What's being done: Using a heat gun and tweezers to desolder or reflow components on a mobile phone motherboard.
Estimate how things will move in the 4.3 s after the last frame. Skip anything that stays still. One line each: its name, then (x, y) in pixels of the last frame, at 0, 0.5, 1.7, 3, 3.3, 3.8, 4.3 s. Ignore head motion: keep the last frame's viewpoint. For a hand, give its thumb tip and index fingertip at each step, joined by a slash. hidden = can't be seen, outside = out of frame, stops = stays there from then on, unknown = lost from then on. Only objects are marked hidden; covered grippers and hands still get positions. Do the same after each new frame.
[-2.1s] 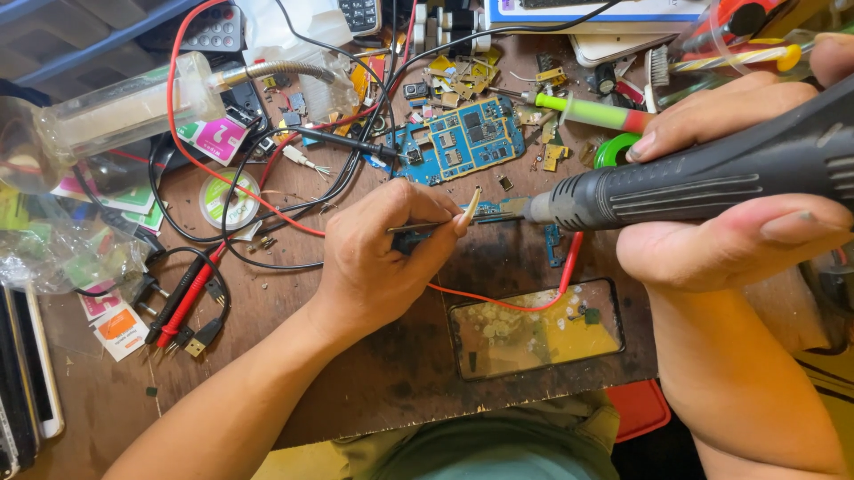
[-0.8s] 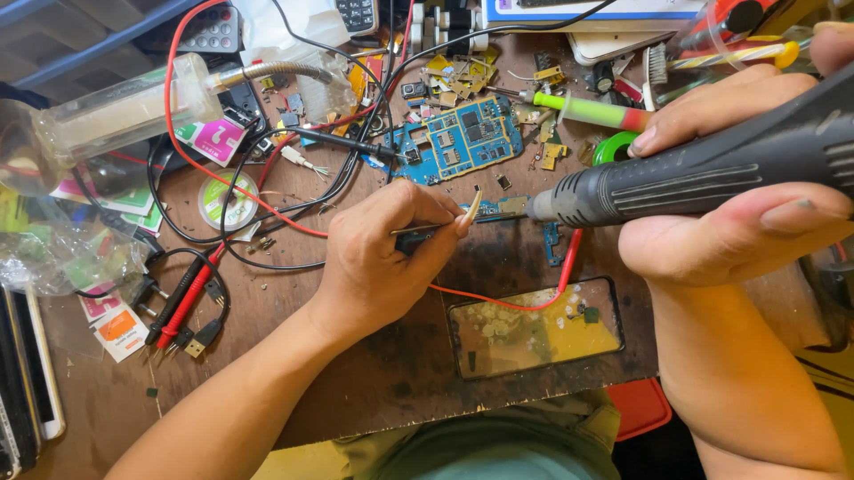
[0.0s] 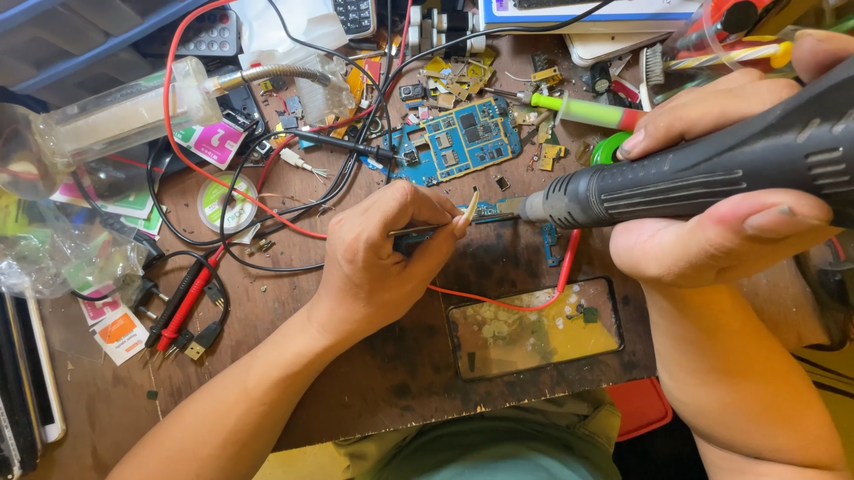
dark grey heat gun: (729, 160) (738, 143) (722, 127) (727, 127) (735, 117) (739, 113) (739, 110)
right hand: (756, 208)/(729, 203) (785, 174)/(753, 141) (759, 141)/(740, 114) (772, 139)/(731, 96) (783, 126)/(730, 120) (799, 123)/(722, 113) (783, 120)/(744, 118)

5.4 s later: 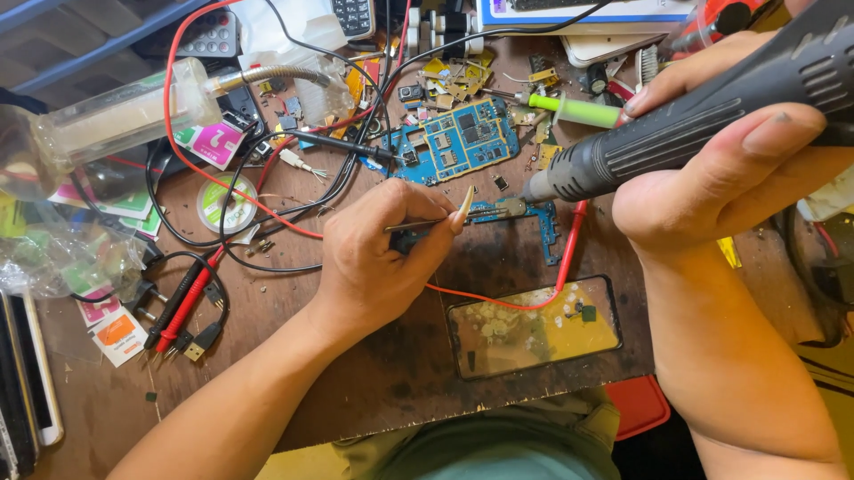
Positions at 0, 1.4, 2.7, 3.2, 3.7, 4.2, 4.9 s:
dark grey heat gun: (727, 105) (725, 109) (730, 108) (731, 98) (727, 108) (712, 130) (726, 107)
right hand: (778, 113)/(749, 85) (768, 121)/(757, 97) (769, 119)/(730, 112) (794, 102)/(764, 94) (761, 121)/(737, 117) (743, 143)/(714, 116) (780, 113)/(697, 119)

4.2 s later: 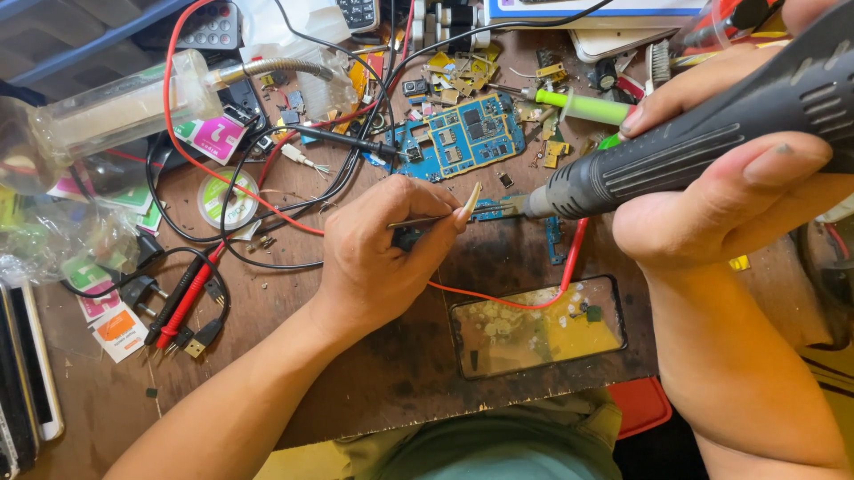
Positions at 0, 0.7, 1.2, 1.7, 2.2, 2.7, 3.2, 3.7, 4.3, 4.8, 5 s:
dark grey heat gun: (729, 128) (743, 104) (743, 102) (729, 127) (749, 101) (742, 98) (751, 102) stops
right hand: (763, 142)/(729, 113) (802, 111)/(711, 117) (798, 114)/(723, 115) (762, 152)/(747, 145) (807, 115)/(809, 68) (805, 108)/(813, 58) (807, 110)/(785, 89) (802, 116)/(781, 94) (799, 117)/(779, 95) (803, 111)/(790, 103) (808, 110)/(819, 51)

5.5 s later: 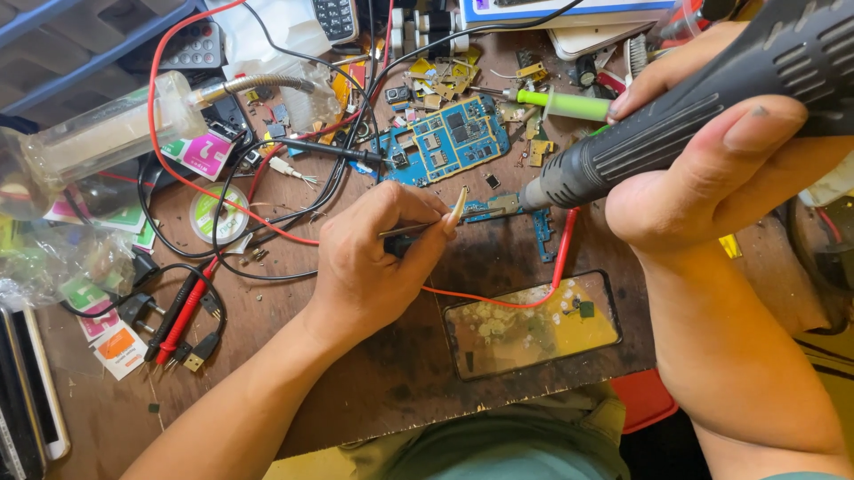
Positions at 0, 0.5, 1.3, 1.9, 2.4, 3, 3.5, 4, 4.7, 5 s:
dark grey heat gun: (707, 99) (738, 98) (735, 91) (715, 88) (708, 85) (696, 91) (693, 93) (695, 88) (685, 92) (690, 81)
right hand: (756, 107)/(767, 53) (777, 117)/(704, 69) (773, 107)/(749, 37) (746, 100)/(753, 27) (723, 101)/(742, 27) (704, 112)/(736, 35) (705, 115)/(758, 30) (709, 107)/(773, 17) (699, 111)/(774, 18) (708, 99)/(798, 0)

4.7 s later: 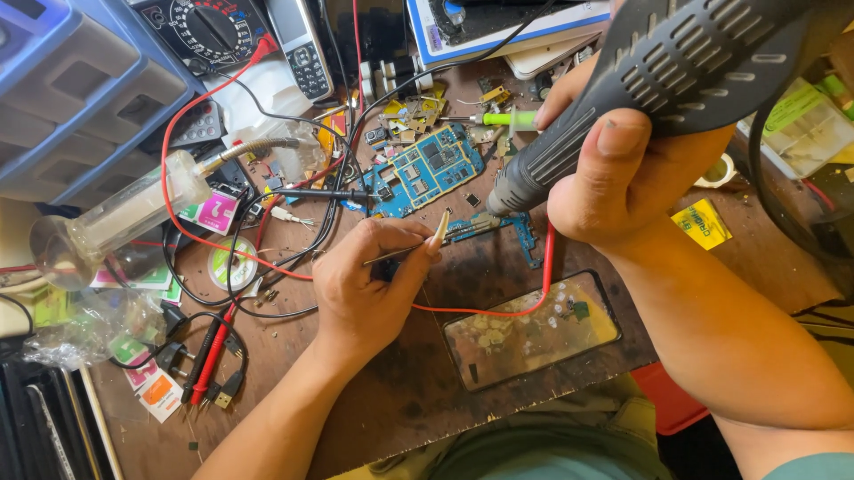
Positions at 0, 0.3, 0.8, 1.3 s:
right hand: (613, 118)/(661, 29) (623, 105)/(684, 8) (619, 118)/(671, 16) (617, 119)/(655, 28)

